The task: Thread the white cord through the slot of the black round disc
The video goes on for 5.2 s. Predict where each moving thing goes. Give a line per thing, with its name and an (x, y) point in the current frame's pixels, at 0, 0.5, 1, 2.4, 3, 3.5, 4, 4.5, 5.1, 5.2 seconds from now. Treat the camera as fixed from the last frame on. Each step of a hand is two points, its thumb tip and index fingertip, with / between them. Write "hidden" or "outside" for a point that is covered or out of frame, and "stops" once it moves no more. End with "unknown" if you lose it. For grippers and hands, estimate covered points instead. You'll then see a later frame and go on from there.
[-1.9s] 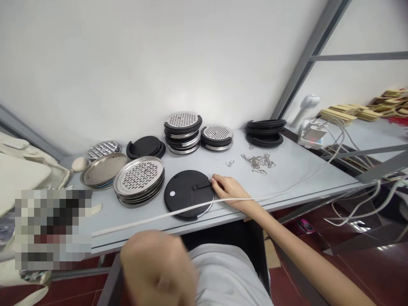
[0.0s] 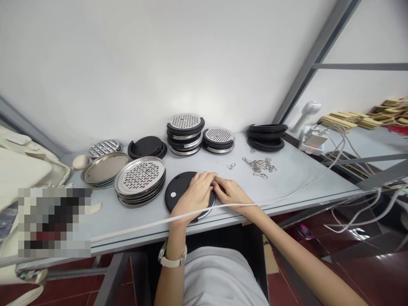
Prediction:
left hand: (211, 187)/(221, 177) (211, 186)/(223, 177) (211, 186)/(224, 178) (208, 189)/(211, 183) (209, 189)/(210, 185) (208, 189)/(211, 186) (209, 189)/(211, 185) (209, 189)/(211, 184) (209, 189)/(208, 187) (208, 189)/(208, 188)

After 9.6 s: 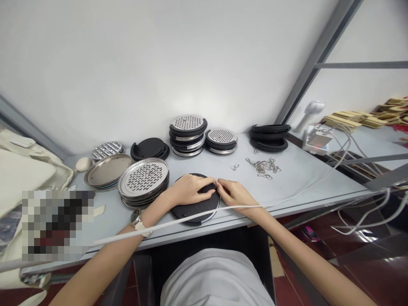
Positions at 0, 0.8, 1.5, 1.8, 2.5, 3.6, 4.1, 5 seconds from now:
right hand: (216, 184)/(221, 195) (217, 183)/(225, 193) (217, 185)/(222, 195) (217, 186)/(220, 195) (218, 188)/(223, 196) (216, 188)/(225, 198) (217, 188)/(226, 199) (220, 193)/(225, 199)

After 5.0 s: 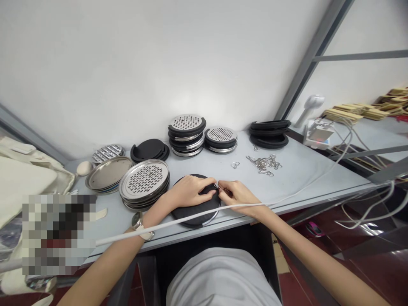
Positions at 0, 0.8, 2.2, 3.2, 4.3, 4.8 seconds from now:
right hand: (221, 192)/(226, 197) (223, 193)/(226, 198) (220, 192)/(230, 199) (219, 190)/(225, 200) (216, 184)/(220, 197) (216, 185)/(222, 198)

